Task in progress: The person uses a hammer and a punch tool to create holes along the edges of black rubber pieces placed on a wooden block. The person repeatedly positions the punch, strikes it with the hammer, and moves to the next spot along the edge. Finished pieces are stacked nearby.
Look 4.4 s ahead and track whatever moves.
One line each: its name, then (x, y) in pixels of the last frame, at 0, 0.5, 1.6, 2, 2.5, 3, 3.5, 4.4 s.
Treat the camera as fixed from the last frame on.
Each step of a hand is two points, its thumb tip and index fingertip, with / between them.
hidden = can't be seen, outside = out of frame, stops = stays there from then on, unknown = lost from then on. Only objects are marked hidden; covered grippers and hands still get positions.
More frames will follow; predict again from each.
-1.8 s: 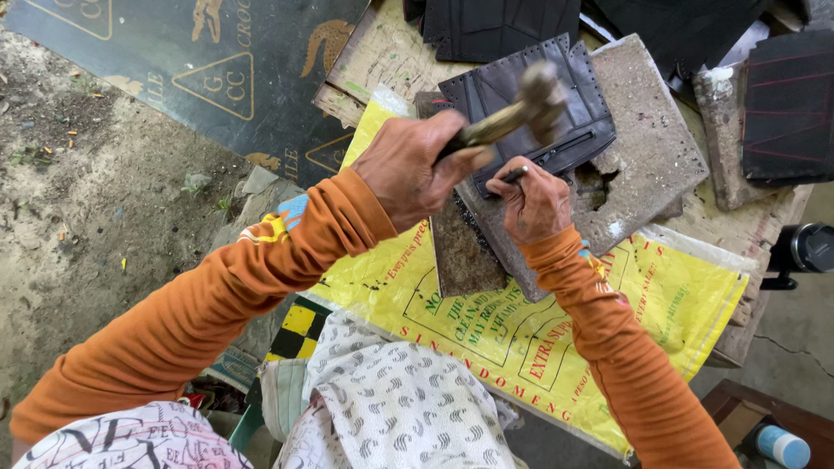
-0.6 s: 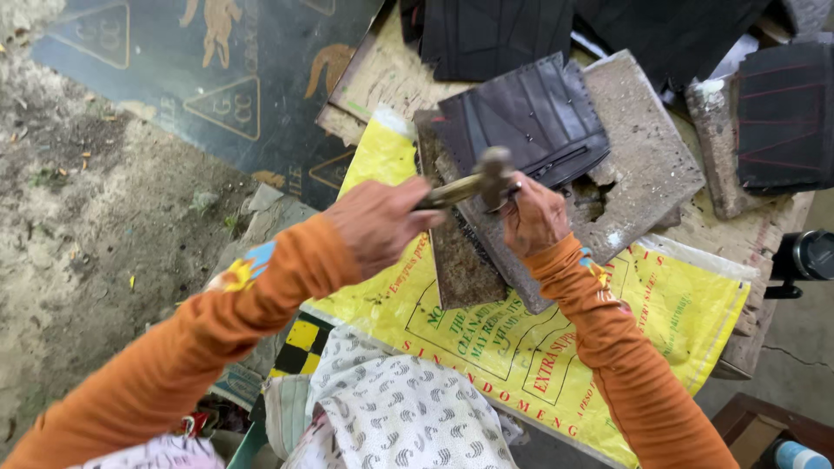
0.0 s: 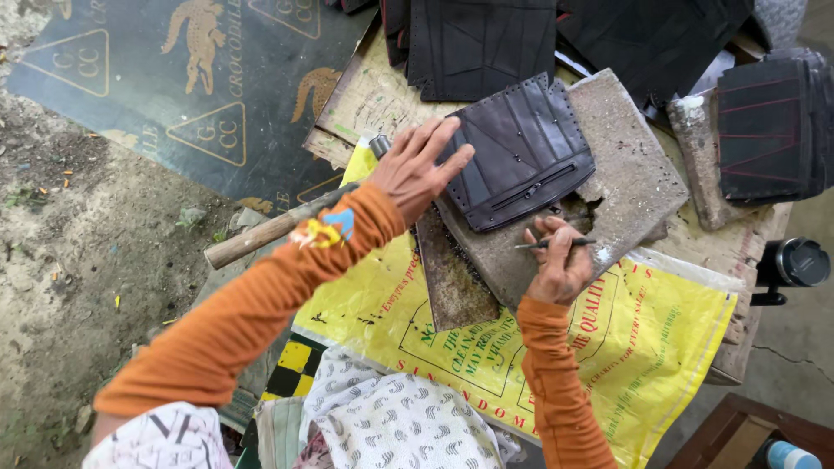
small metal punch: (554, 244) (569, 246) (581, 277) (580, 267) (617, 214) (646, 125) (677, 34) outside
black zippered rubber piece with red lining: (516, 151) (547, 146) (491, 224) (497, 220) (488, 20) (472, 9) outside outside
stack of black rubber pieces: (477, 42) (477, 42) (477, 42) (477, 42) (477, 42) outside outside outside
left hand: (434, 173)/(460, 148) (460, 159)/(489, 140) (371, 222)/(394, 227) (440, 238)/(417, 220) (425, 42)/outside (418, 10)/outside outside outside
right hand: (568, 231)/(555, 222) (595, 241)/(573, 235) (572, 273)/(577, 255) (561, 261)/(579, 250) (599, 202)/(605, 200) (661, 44)/(722, 1) (648, 22)/(664, 19) (510, 1)/outside

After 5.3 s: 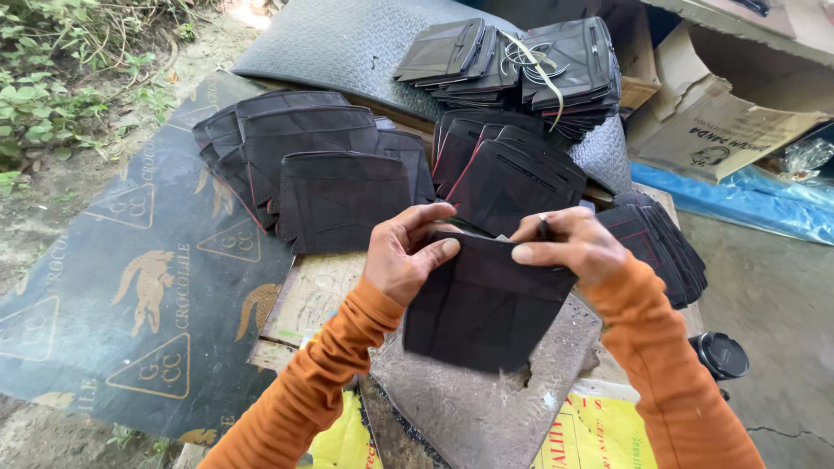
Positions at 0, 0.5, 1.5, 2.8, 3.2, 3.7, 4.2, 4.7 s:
ball-peen hammer: (265, 412) (265, 412) (265, 412) (263, 421) (281, 400) (413, 347) (305, 383) (257, 398)
small metal punch: (543, 231) (477, 355) (522, 345) (462, 352) (456, 355) (444, 349) (478, 374) (478, 374)
black zippered rubber piece with red lining: (485, 302) (475, 280) (471, 294) (461, 299) stops
left hand: (457, 246)/(456, 212) (411, 334)/(424, 321) (447, 342)/(443, 328) (335, 389)/(309, 354) (327, 377)/(311, 368) (419, 366)/(408, 346) (353, 367)/(344, 346) (415, 308)/(407, 300)
right hand: (520, 258)/(517, 248) (465, 364)/(464, 329) (518, 339)/(497, 344) (454, 349)/(456, 354) (446, 349)/(451, 354) (438, 357)/(442, 350) (468, 365)/(461, 380) (473, 380)/(471, 355)

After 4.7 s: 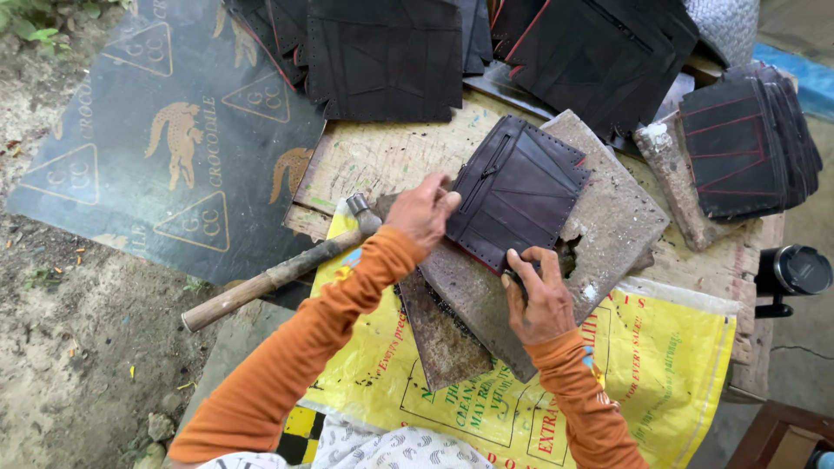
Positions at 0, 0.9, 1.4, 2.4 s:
ball-peen hammer: (287, 271) (283, 269) (368, 225) (436, 249)
small metal punch: (516, 276) (486, 213) (482, 215) hidden
left hand: (455, 199)/(446, 190) (335, 255)/(315, 242) (402, 229)/(384, 226) (453, 250)/(435, 240)
right hand: (509, 281)/(512, 255) (480, 211)/(477, 218) (470, 212)/(474, 218) (450, 236)/(455, 226)

